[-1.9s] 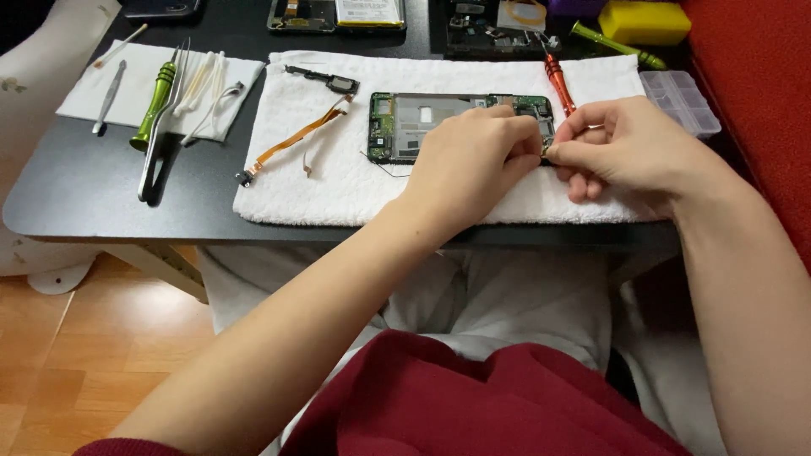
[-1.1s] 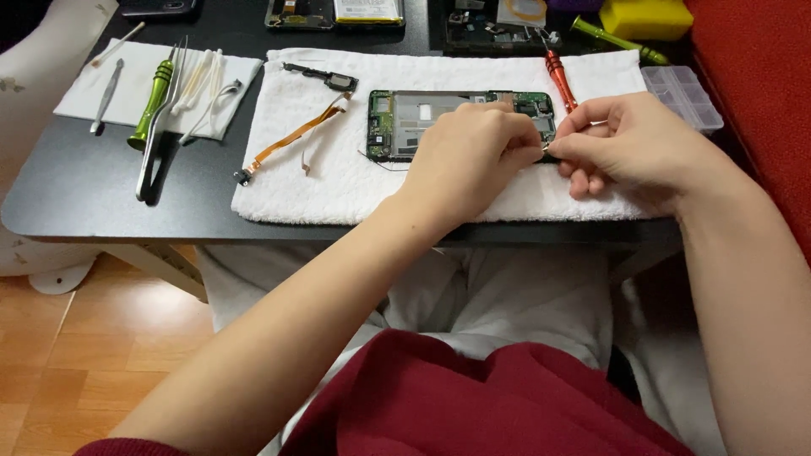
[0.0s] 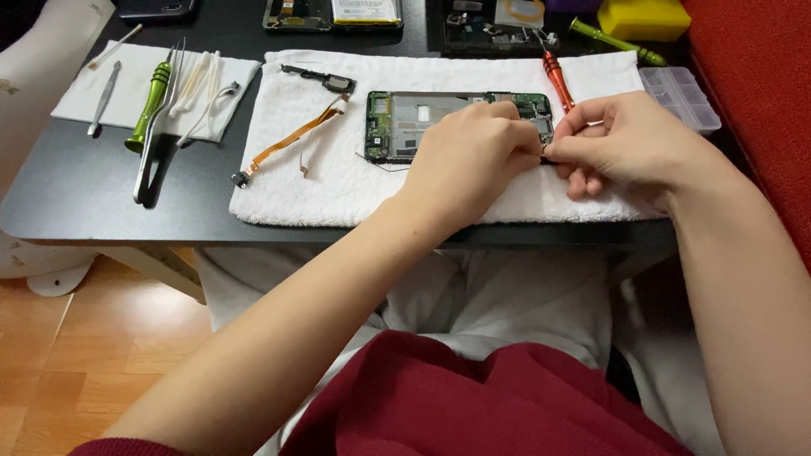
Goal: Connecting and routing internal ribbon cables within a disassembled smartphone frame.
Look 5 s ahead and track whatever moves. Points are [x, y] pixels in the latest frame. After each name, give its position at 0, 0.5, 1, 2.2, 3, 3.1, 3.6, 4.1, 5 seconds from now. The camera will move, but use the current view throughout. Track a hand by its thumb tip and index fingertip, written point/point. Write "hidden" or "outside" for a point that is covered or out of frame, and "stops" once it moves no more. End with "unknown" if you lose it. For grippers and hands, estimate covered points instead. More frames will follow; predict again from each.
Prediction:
thin black antenna cable: [390, 171] [390, 171] [389, 171] [528, 155] [470, 159] [467, 159] [450, 157] [446, 156] [430, 165]
left hand: [533, 150]/[529, 164] [533, 151]/[528, 165] [530, 153]/[528, 166] [502, 148]/[502, 154] [383, 154]/[388, 157] [373, 157]/[381, 159] [345, 146]/[346, 150] [354, 140]/[360, 139] [363, 129]/[361, 127]
right hand: [545, 149]/[557, 154] [543, 151]/[559, 154] [542, 150]/[558, 151] [546, 151]/[559, 155] [547, 153]/[561, 153] [544, 152]/[559, 151] [546, 152]/[560, 153] [506, 122]/[512, 126] [385, 128]/[398, 143]

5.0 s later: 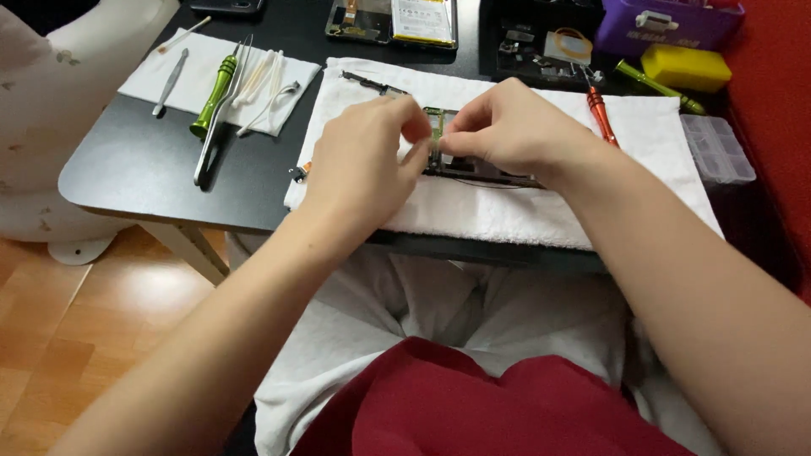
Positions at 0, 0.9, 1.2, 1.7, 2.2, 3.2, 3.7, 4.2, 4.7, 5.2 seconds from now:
thin black antenna cable: [479, 185] [486, 181] [496, 189] [488, 179] [491, 178] [461, 162] [445, 153] [492, 180] stops
left hand: [420, 143]/[418, 141] [437, 114]/[438, 134] [377, 95]/[421, 112] [404, 131]/[429, 146] [399, 121]/[436, 140] [403, 128]/[433, 127] [420, 149]/[444, 151] [412, 153]/[440, 153] [413, 153]/[441, 151] [415, 156]/[434, 158]
right hand: [440, 145]/[451, 160] [445, 133]/[459, 153] [452, 142]/[462, 163] [444, 142]/[463, 151] [443, 143]/[459, 150] [441, 164]/[443, 173] [448, 161]/[442, 171] [441, 136]/[458, 153] stops

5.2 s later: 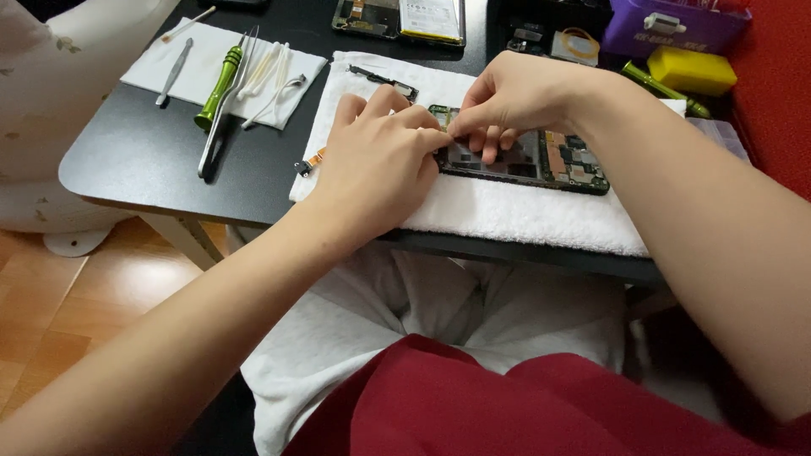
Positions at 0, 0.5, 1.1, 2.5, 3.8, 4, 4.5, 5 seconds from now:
thin black antenna cable: [499, 179] [499, 178] [499, 179] [499, 179] [475, 175] [495, 181] stops
left hand: [422, 151]/[440, 153] [423, 150]/[440, 151] [423, 151]/[444, 145] [420, 154]/[438, 149] [416, 130]/[445, 139] [400, 136]/[444, 142] [401, 129]/[437, 144] [405, 132]/[437, 144]
right hand: [449, 133]/[466, 147] [449, 134]/[466, 145] [447, 133]/[465, 146] [449, 132]/[463, 146] [487, 144]/[480, 151] [549, 143]/[539, 147] [648, 121]/[637, 120] [619, 122]/[608, 119]

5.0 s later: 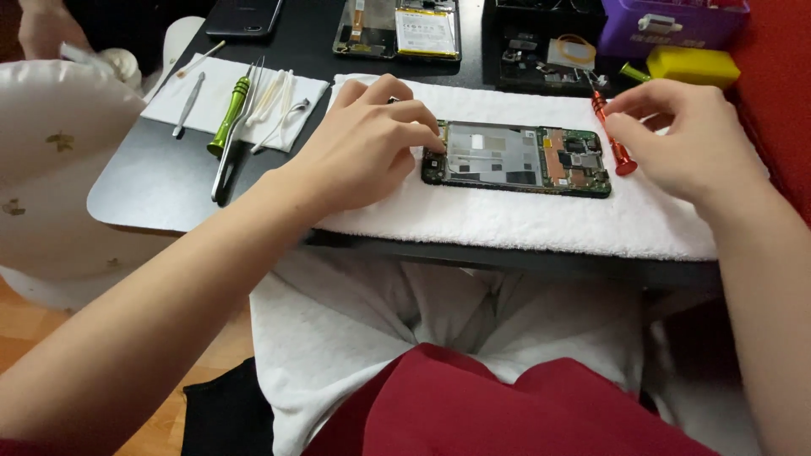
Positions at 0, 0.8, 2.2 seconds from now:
thin black antenna cable: [497, 187] [457, 174] [452, 170]
right hand: [616, 122]/[606, 119] [473, 178]/[471, 162] [457, 177]/[452, 166]

